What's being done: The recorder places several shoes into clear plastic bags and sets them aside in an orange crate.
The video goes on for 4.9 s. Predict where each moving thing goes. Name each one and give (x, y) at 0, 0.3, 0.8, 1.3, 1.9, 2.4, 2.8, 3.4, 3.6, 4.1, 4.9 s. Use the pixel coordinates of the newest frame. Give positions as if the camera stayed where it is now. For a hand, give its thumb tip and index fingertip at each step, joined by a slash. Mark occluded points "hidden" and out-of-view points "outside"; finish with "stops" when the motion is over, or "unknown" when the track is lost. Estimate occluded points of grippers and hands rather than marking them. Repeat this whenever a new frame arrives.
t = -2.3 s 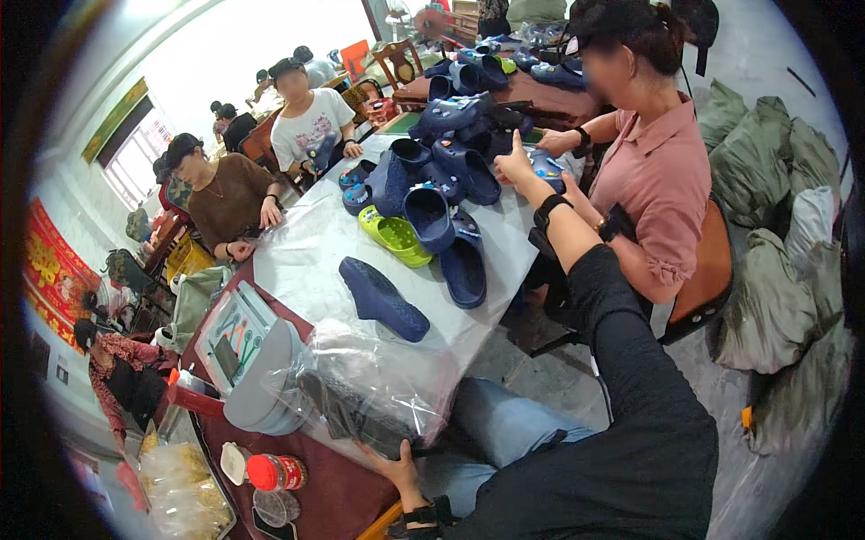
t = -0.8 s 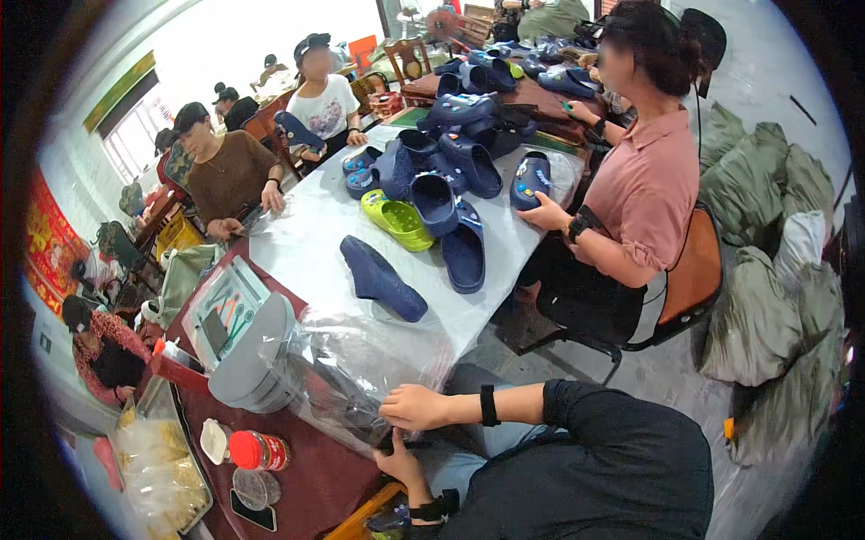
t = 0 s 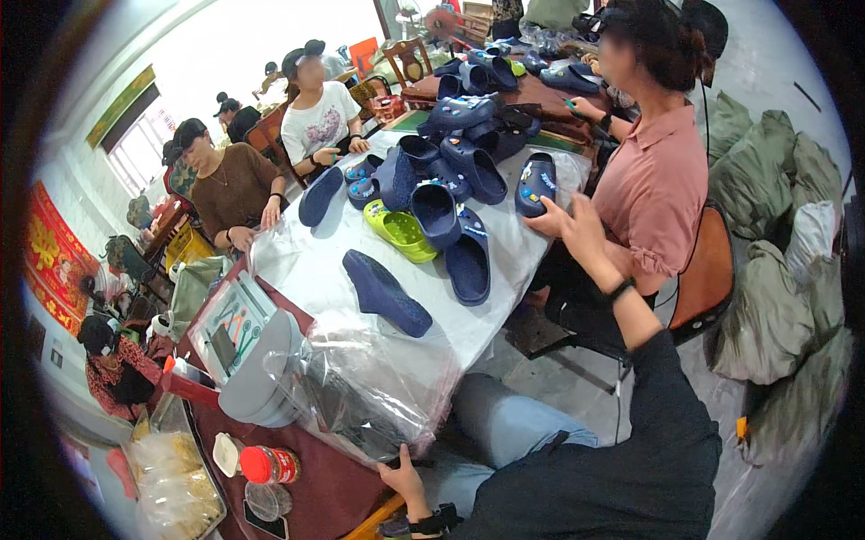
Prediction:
black clog: (351, 412) (351, 412) (351, 412) (351, 412) (351, 412) (347, 413) (343, 400) (343, 400) (343, 400) (346, 391) (339, 395)
black clog with charms: hidden hidden hidden hidden hidden hidden (397, 163) (370, 257) (368, 258) (460, 323) (463, 435)
clear plastic bag: (362, 389) (364, 387) (366, 384) (355, 393) (364, 397) (356, 389) (368, 384) (357, 382) (346, 387) (351, 377) (349, 373)
left hand: (401, 448)/(386, 450) (402, 446)/(390, 447) (408, 444)/(386, 443) (405, 447)/(396, 453) (405, 446)/(375, 452) (415, 438)/(374, 441) (397, 431)/(357, 437) (407, 434)/(369, 446) (410, 438)/(369, 444) (413, 409)/(372, 398) (393, 404)/(370, 388)
right hand: (558, 222)/(569, 195) (586, 234)/(596, 203) (547, 172)/(541, 140) (519, 172)/(516, 143) (480, 220)/(466, 208) (403, 427)/(384, 401) (464, 263)/(485, 227) (410, 287)/(381, 266) (408, 293)/(382, 271) (559, 312)/(536, 271) (553, 413)/(526, 385)

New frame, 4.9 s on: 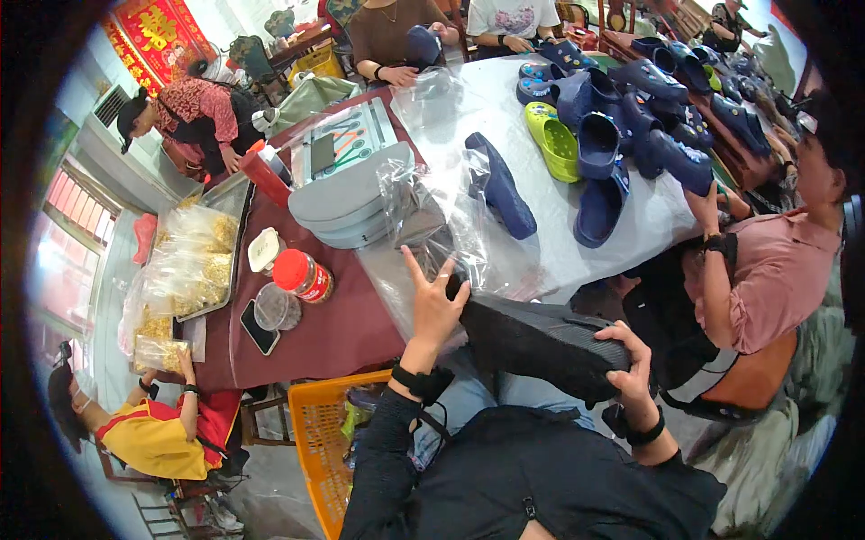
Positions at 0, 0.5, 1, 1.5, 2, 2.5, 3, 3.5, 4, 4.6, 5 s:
black clog: (426, 243) (407, 251) (411, 256) (417, 233) (406, 241) (406, 241) (406, 241) (406, 241) (406, 241) (423, 263) (430, 266)
black clog with charms: (541, 344) (557, 344) (511, 375) (490, 327) (431, 315) (430, 344) (429, 307) (442, 273) (452, 263) (476, 254) (481, 259)
clear plastic bag: (446, 229) (430, 237) (435, 244) (440, 232) (434, 248) (434, 244) (437, 244) (443, 243) (454, 251) (461, 243) (469, 241)
left hand: (465, 283)/(455, 256) (453, 303)/(429, 273) (448, 324)/(436, 281) (454, 318)/(431, 275) (438, 379)/(411, 343) (427, 393)/(407, 356) (436, 335)/(404, 313) (459, 319)/(421, 289) (465, 281)/(433, 272) (432, 308)/(416, 293) (443, 283)/(439, 283)
right hand: (607, 382)/(599, 341) (629, 389)/(621, 343) (571, 415)/(567, 371) (511, 413)/(514, 378) (446, 427)/(418, 408) (460, 289)/(460, 281) (471, 294)/(477, 291) (477, 278)/(490, 283) (505, 313)/(510, 311) (521, 288)/(530, 274) (513, 267)/(522, 275)

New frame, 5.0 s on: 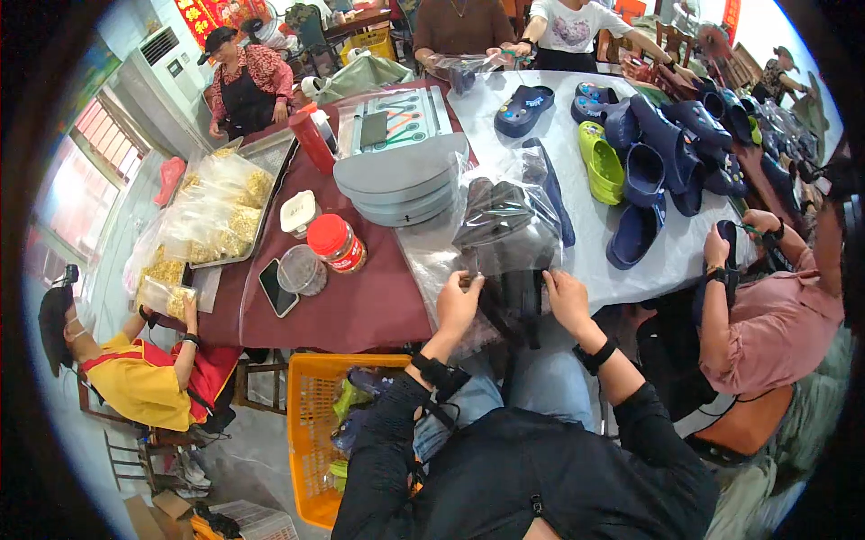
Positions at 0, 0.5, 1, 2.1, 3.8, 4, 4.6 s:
black clog: (482, 254) (417, 291) (294, 425) hidden hidden hidden hidden
black clog with charms: (520, 259) (487, 279) (401, 387) hidden hidden hidden hidden
clear plastic bag: (507, 240) (459, 284) (372, 389) (358, 385) stops
navy clog with charms: (549, 189) (549, 189) (549, 189) (549, 189) (560, 362) (528, 358) (573, 319)
clear plastic bag: hidden hidden (472, 257) (472, 257) (490, 258) (490, 253) (473, 253)
left hand: (476, 277)/(470, 276) (364, 264)/(351, 277) (278, 406)/(272, 410) (321, 378)/(318, 367) (482, 316)/(483, 295) (488, 315)/(498, 291) (488, 322)/(485, 298)
right hand: (545, 273)/(552, 283) (556, 238)/(563, 272) (455, 314)/(480, 342) (388, 340)/(387, 331) (629, 355)/(615, 344) (605, 355)/(582, 347) (626, 358)/(617, 347)

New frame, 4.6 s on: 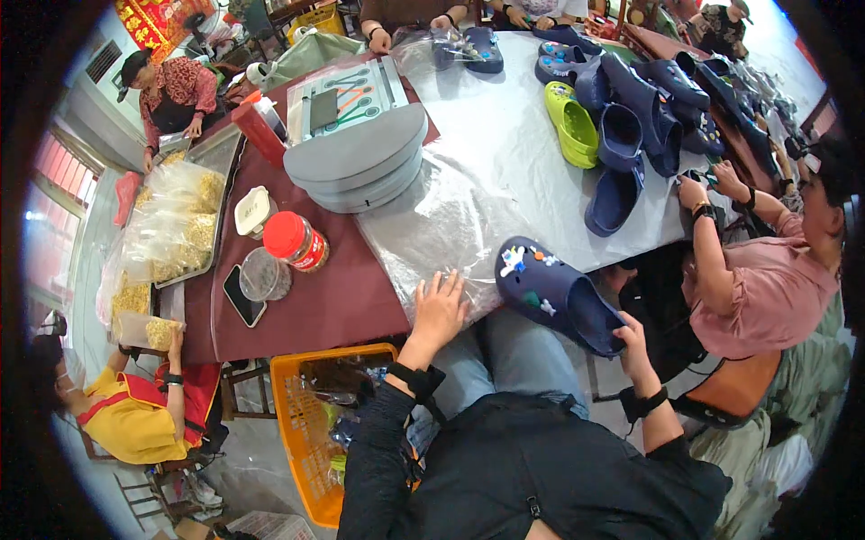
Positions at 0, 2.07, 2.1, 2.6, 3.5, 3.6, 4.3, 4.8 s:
navy clog with charms: (557, 296) (537, 287) (536, 285) (534, 262) (510, 256) (509, 258) (519, 253) (518, 242)
clear plastic bag: (443, 232) (470, 238) (471, 237) (470, 215) (477, 222) (475, 224) (476, 213) (487, 217)
left hand: (467, 303)/(461, 279) (514, 298)/(523, 271) (521, 301)/(531, 274) (546, 311)/(568, 293) (451, 282)/(449, 278) (446, 276)/(446, 274) (460, 276)/(464, 261) (502, 275)/(522, 258)
right hand: (614, 332)/(604, 320) (585, 331)/(591, 308) (583, 331)/(590, 307) (577, 310)/(585, 295) (560, 310)/(560, 298) (560, 310)/(558, 298) (533, 297)/(543, 288) (542, 295)/(547, 284)

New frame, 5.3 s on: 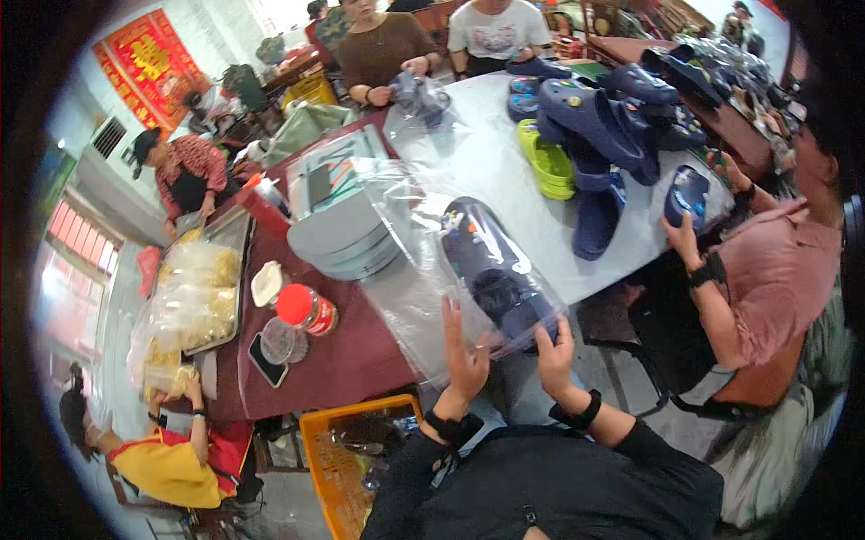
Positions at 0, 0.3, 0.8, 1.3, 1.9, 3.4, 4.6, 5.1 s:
navy clog with charms: (500, 271) (488, 280) (467, 293) (476, 284) (470, 281) (428, 281) (440, 282) (431, 273)
navy clog with charms: (597, 221) (597, 221) (597, 221) (597, 221) (597, 221) (597, 221) (600, 240) (570, 335)
clear plastic bag: (457, 256) (453, 268) (475, 277) (481, 272) (472, 274) (450, 282) (481, 273) (474, 269)
left hand: (480, 330)/(471, 306) (468, 316)/(457, 299) (483, 346)/(487, 334) (459, 328)/(443, 302) (478, 340)/(485, 313) (468, 337)/(463, 313) (491, 326)/(465, 299) (483, 327)/(462, 299)
right hand: (539, 327)/(545, 313) (524, 326)/(531, 311) (497, 334)/(512, 319) (497, 329)/(516, 316) (501, 317)/(516, 310) (476, 353)/(475, 315) (595, 285)/(601, 269) (661, 358)/(656, 342)

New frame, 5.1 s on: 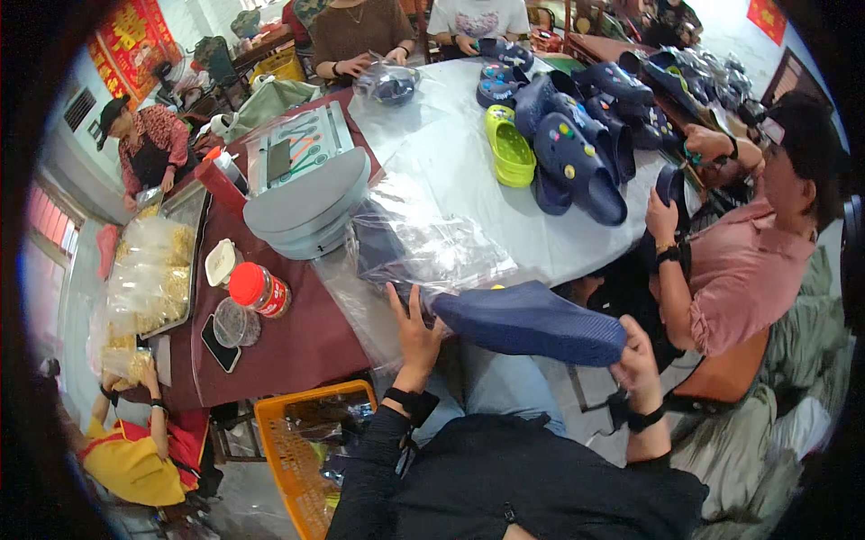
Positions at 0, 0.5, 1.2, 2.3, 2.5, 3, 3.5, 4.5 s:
navy clog with charms: (530, 324) (494, 320) (443, 322) (432, 278) (425, 279) (422, 254) (431, 250) (434, 249)
clear plastic bag: (430, 254) (416, 239) (417, 246) (413, 250) (414, 253) (426, 246) (410, 246) (423, 247)
left hand: (438, 314)/(417, 284) (430, 311)/(410, 286) (396, 304)/(388, 281) (425, 335)/(421, 328) (435, 324)/(437, 305) (458, 333)/(474, 315) (468, 329)/(482, 309) (431, 314)/(430, 297)
right hand: (624, 350)/(618, 334) (558, 367)/(559, 351) (479, 388)/(484, 371) (460, 342)/(463, 325) (456, 347)/(456, 316) (455, 327)/(455, 292) (465, 307)/(477, 269) (474, 290)/(487, 266)

